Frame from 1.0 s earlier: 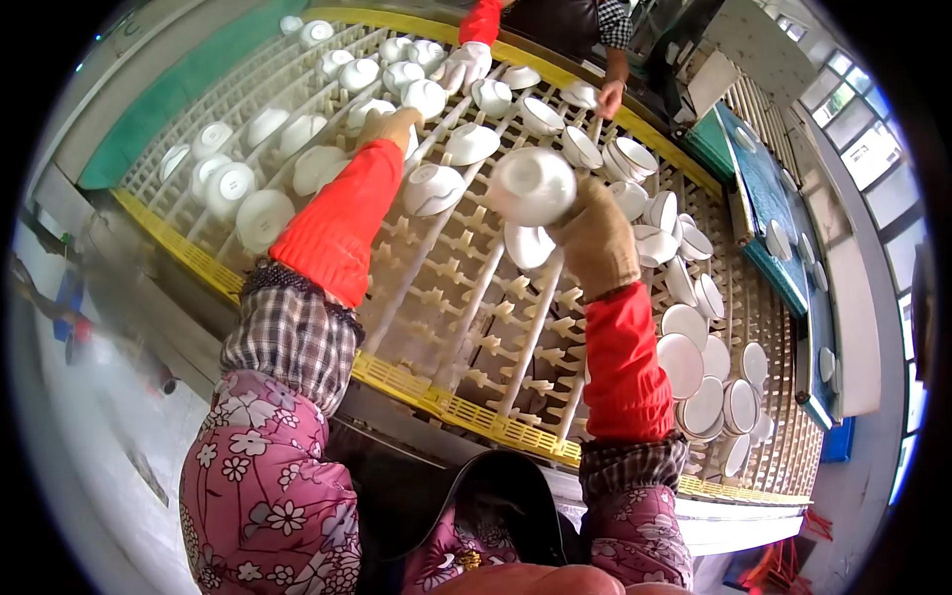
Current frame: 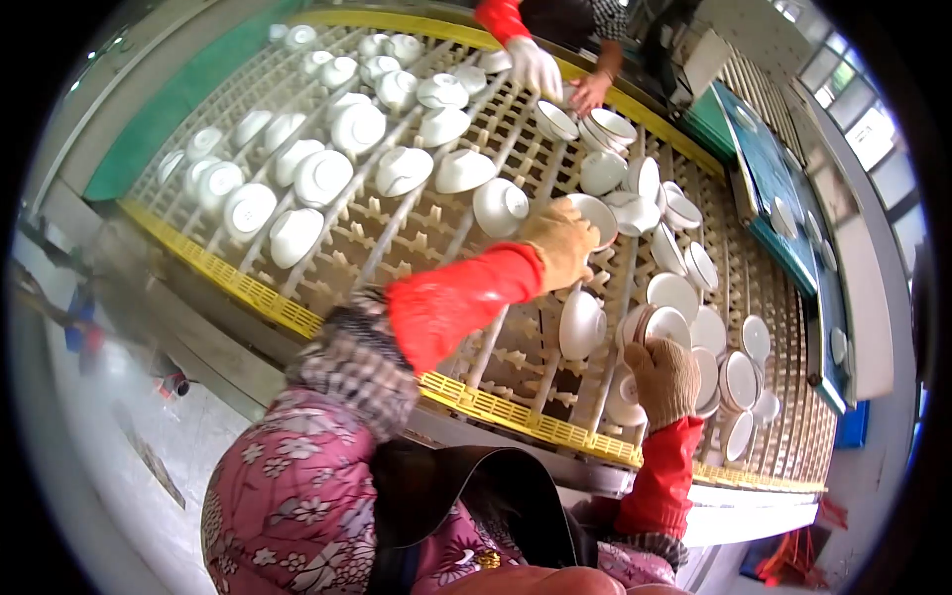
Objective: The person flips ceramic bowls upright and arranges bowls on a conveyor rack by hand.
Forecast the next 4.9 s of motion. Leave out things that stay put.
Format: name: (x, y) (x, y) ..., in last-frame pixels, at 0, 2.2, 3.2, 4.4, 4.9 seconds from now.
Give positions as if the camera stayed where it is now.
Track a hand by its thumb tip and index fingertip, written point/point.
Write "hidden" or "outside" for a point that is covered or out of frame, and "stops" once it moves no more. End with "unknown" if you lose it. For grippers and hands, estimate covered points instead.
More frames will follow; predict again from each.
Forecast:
white ceramic bowl: (589, 222) (393, 302) (398, 292) stops
white ceramic bowl: (665, 330) (633, 400) stops
white ceramic bowl: (672, 297) (672, 297) (646, 332) (590, 335) (590, 335)
white ceramic bowl: hidden (680, 386) (682, 393) (695, 398) (666, 316)
white ceramic bowl: hidden (681, 314) (681, 314) (715, 343) (706, 329)
left hand: (585, 274)/(580, 240) (420, 264)/(397, 253) (627, 374)/(614, 348) (677, 419)/(688, 392) (665, 333)/(695, 283)
right hand: (630, 345)/(641, 360) (688, 390)/(697, 378) (682, 346)/(693, 318) (705, 367)/(720, 338) (695, 351)/(696, 345)

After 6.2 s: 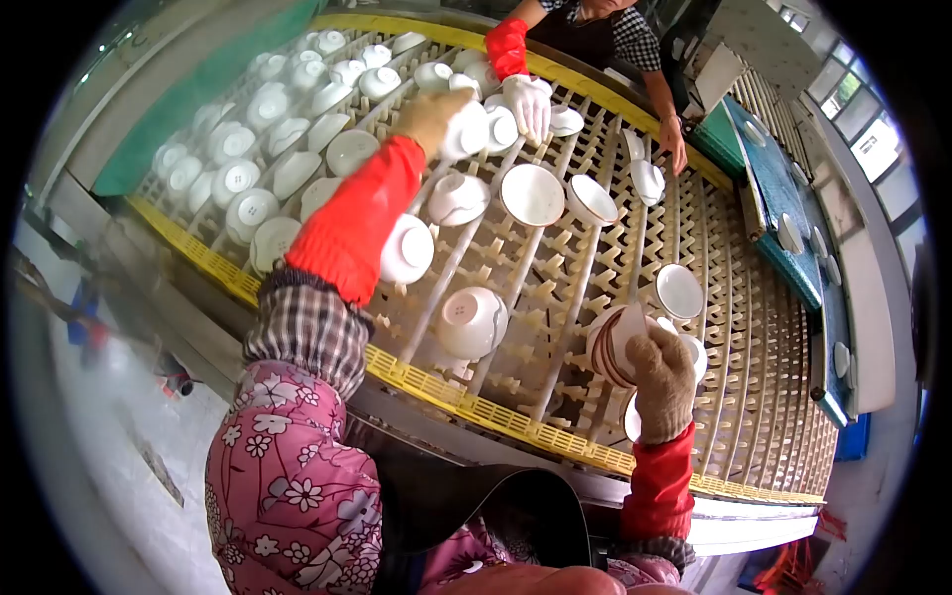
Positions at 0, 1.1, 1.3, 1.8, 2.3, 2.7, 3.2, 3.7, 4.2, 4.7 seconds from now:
white ceramic bowl: (533, 195) (537, 170) (532, 172) (519, 186) (519, 186) (519, 186) (519, 186) (519, 186) hidden hidden
white ceramic bowl: (592, 199) (592, 199) (592, 199) (595, 198) (572, 227) (526, 192) stops
white ceramic bowl: (625, 345) (643, 343) (641, 341) (643, 355) (675, 249) (571, 221) stops
white ceramic bowl: (610, 345) (621, 339) (620, 338) (627, 348) (642, 351) (638, 350) (556, 386) (570, 388) (466, 314) (470, 319)
white ceramic bowl: (598, 342) (617, 338) (615, 336) (625, 341) (636, 354) (636, 354) (636, 354) (653, 372) (548, 352) (548, 352)
white ceramic bowl: (680, 292) (680, 292) (680, 292) (680, 292) (680, 292) (695, 292) (690, 324) (561, 274) stops
white ceramic bowl: hidden hidden hidden hidden hidden hidden hidden hidden (655, 342) (604, 355)
left hand: (472, 105)/(465, 92) (536, 191)/(542, 182) (524, 157)/(509, 152) (604, 227)/(592, 218) (598, 215)/(572, 203) (625, 329)/(615, 307) (587, 269)/(596, 240) (582, 451)/(583, 408) (491, 303)/(451, 292) (400, 272)/(362, 238)
right hand: (634, 339)/(623, 333) (614, 373)/(619, 357) (613, 376)/(620, 356) (631, 387)/(629, 384) (710, 255)/(714, 231) (672, 300)/(681, 300) (705, 321)/(707, 302) (645, 386)/(657, 348) (647, 380)/(653, 373) (654, 375)/(655, 347)

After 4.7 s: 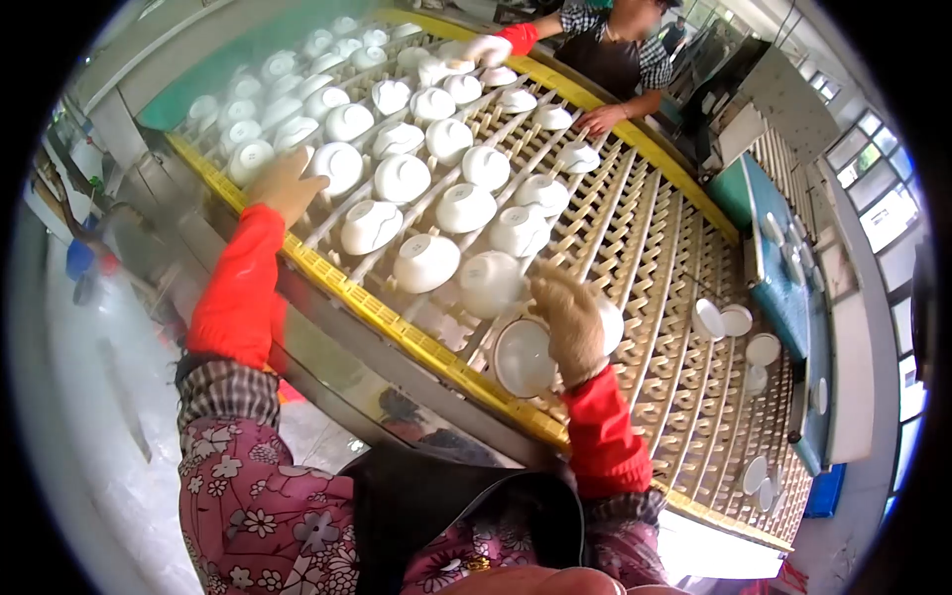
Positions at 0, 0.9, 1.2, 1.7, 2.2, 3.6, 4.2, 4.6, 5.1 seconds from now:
white ceramic bowl: (525, 357) (534, 368) (537, 371) (514, 374) (485, 297) (549, 317) stops
white ceramic bowl: (604, 323) (588, 312) (588, 315) (597, 318) (602, 319) (593, 311) stops
white ceramic bowl: hidden (708, 320) (708, 320) (708, 320) (708, 320) (708, 320) (708, 328) (672, 355) (645, 384)
white ceramic bowl: hidden hidden hidden (758, 480) (758, 480) (758, 475) (758, 477) (750, 482) (693, 413)
left hand: (323, 178)/(305, 153) (502, 391)/(494, 378) (510, 404)/(513, 381) (490, 402)/(494, 373) (500, 253)/(503, 239) (686, 372)/(695, 337) (706, 357)/(693, 340) (682, 371)/(686, 339) (661, 363)/(666, 336)
right hand: (535, 300)/(541, 274) (577, 329)/(595, 298) (581, 332)/(595, 299) (584, 343)/(596, 316) (598, 359)/(595, 338) (735, 478)/(742, 474) (736, 481)/(739, 486) (750, 477)/(743, 479) (744, 439)/(740, 426)

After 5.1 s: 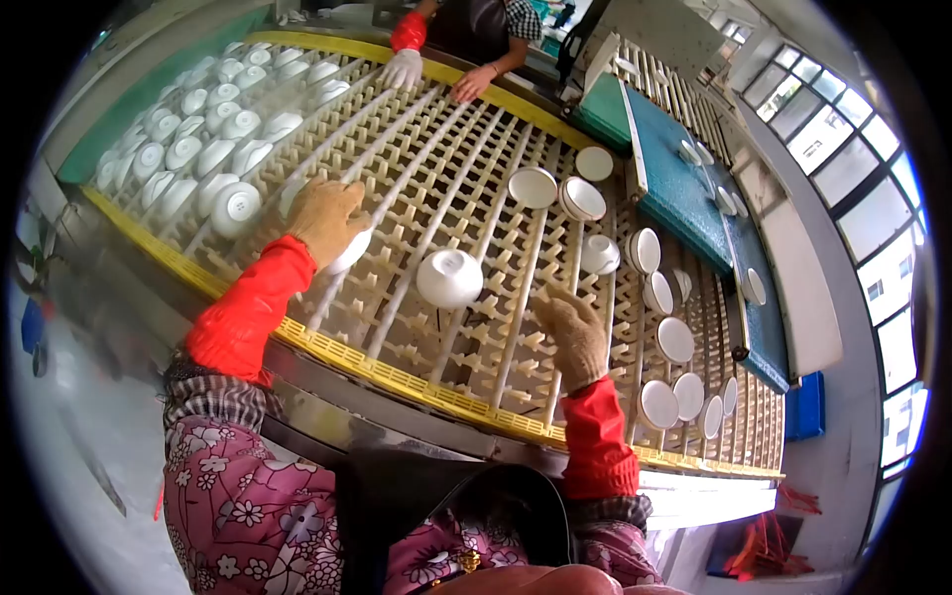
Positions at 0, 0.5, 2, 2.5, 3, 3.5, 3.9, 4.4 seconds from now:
white ceramic bowl: (657, 405) (657, 397) (527, 327) (548, 340) (543, 340) (548, 350) (552, 358) hidden
white ceramic bowl: (674, 339) (674, 339) (646, 340) (589, 258) (562, 260) stops
white ceramic bowl: (657, 293) (657, 293) (657, 293) (657, 293) (657, 293) (661, 297) (642, 331) (484, 327)
left hand: (364, 221)/(359, 192) (431, 291)/(448, 255) (554, 320)/(544, 305) (513, 307)/(498, 285) (568, 315)/(550, 299) (649, 313)/(645, 300) (638, 359)/(622, 340) (513, 289)/(493, 281)
right hand: (551, 303)/(548, 291) (657, 374)/(669, 375) (654, 334)/(647, 330) (599, 288)/(602, 285) (684, 386)/(698, 371) (700, 401)/(709, 400) (697, 401)/(700, 395) (712, 379)/(710, 365)

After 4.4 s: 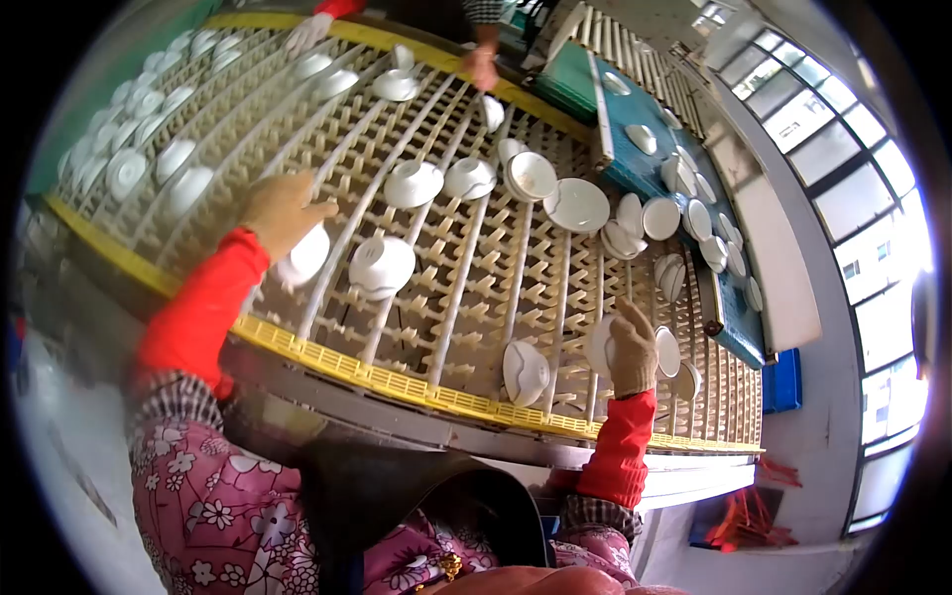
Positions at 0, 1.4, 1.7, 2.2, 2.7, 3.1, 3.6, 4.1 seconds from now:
white ceramic bowl: (605, 347) (447, 261) stops
white ceramic plate: (576, 205) (576, 205) (576, 205) (576, 205) (550, 307) (550, 290) (364, 178) (396, 196)
white ceramic bowl: hidden (633, 240) (624, 271) (643, 280) (640, 285) (652, 296) (647, 304) (572, 248)
left hand: (329, 210)/(315, 206) (417, 256)/(406, 231) (452, 288)/(449, 251) (500, 377)/(531, 338) (524, 311)/(538, 286) (524, 298)/(517, 290) (348, 200)/(332, 200) (395, 218)/(360, 174)
right hand: (620, 318)/(620, 303) (601, 246)/(612, 249) (590, 283)/(588, 282) (605, 262)/(609, 255) (604, 285)/(610, 276) (612, 288)/(619, 276) (624, 289)/(633, 275) (577, 244)/(583, 219)

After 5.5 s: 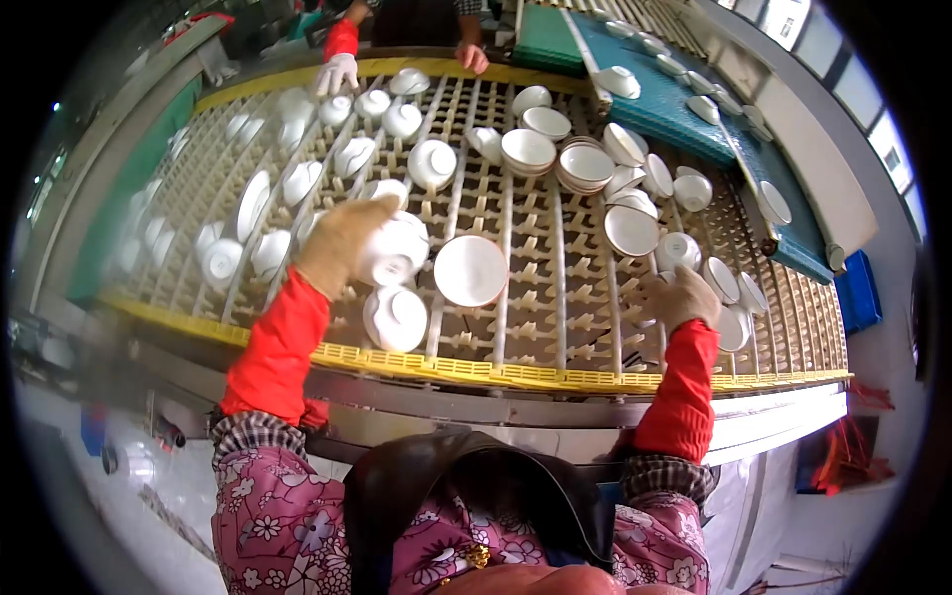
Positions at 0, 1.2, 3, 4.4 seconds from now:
white ceramic bowl: (391, 248) (287, 284) (289, 294) (289, 294)
white ceramic bowl: (631, 229) (631, 229) (485, 199) (509, 215)
white ceramic bowl: hidden hidden (723, 330) (567, 301)
left hand: (402, 240)/(394, 211) (290, 244)/(280, 247) (442, 287)/(402, 280) (557, 266)/(547, 272)
right hand: (651, 286)/(674, 280) (658, 274)/(652, 246) (541, 203)/(540, 194) (697, 279)/(702, 271)

